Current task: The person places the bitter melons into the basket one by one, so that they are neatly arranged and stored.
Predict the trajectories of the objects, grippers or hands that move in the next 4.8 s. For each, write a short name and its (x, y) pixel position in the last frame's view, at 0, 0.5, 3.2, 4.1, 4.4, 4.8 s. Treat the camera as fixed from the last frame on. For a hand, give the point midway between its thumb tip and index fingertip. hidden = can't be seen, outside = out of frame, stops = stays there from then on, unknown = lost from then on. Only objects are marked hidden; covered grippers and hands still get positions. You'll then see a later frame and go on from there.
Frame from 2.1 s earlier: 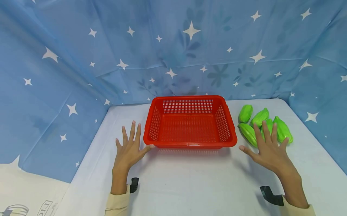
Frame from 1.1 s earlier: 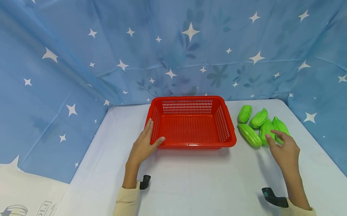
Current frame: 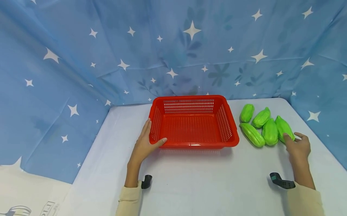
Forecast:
green bitter melon: (285, 129) (284, 129) (283, 121) (230, 108) (211, 108) (197, 107)
right hand: (297, 134) (296, 136) (288, 123) (235, 109) (216, 108) (203, 104)

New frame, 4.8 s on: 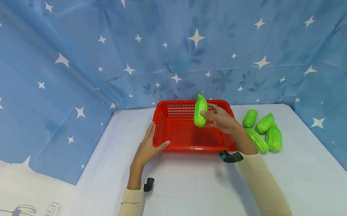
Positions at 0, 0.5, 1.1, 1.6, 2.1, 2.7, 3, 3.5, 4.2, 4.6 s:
green bitter melon: (201, 111) (186, 113) (178, 118) (180, 124) (175, 127) (172, 127) (172, 126) (169, 127) stops
right hand: (206, 108) (190, 106) (179, 112) (179, 121) (174, 124) (172, 126) (172, 126) (173, 126) (171, 127) (172, 129)

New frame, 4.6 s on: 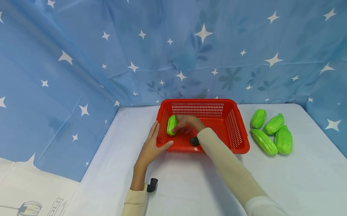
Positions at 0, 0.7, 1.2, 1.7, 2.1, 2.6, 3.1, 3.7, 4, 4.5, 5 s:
green bitter melon: (284, 140) (284, 140) (284, 140) (284, 140) (284, 140) (284, 140) (284, 140) (284, 140) (284, 141) (285, 140) (292, 140)
right hand: (176, 128) (176, 130) (177, 128) (181, 116) (219, 110) (282, 133) (308, 145) (299, 144) (297, 144) (296, 144) (303, 145)

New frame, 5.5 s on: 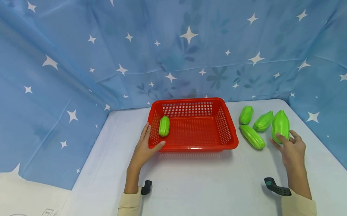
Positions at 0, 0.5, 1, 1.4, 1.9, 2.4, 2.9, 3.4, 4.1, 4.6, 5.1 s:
green bitter melon: (281, 127) (281, 122) (274, 124) (269, 122) (263, 121) (256, 117) (232, 109) (209, 105) (186, 106) (179, 113) (178, 122)
right hand: (287, 131) (285, 127) (273, 124) (276, 118) (269, 117) (265, 109) (240, 104) (214, 98) (190, 100) (181, 108) (178, 118)

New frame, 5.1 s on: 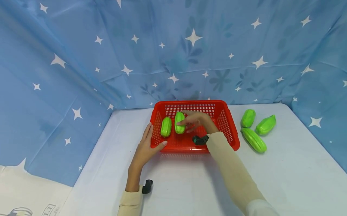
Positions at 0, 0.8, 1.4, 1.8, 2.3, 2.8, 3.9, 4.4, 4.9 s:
right hand: (181, 119) (178, 122) (178, 121) (177, 124) (178, 124) (179, 125) (180, 125) (186, 118) (191, 117)

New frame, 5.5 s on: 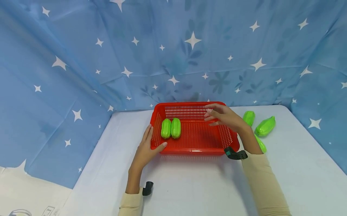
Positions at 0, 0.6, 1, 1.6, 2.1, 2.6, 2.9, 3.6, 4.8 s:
green bitter melon: (258, 143) (258, 143) (258, 143) (253, 142) (254, 141) (253, 141) (254, 141) (254, 141) (260, 135)
right hand: (209, 111) (255, 119) (270, 132) (263, 142) (259, 144) (259, 143) (259, 143) (261, 143) (266, 134)

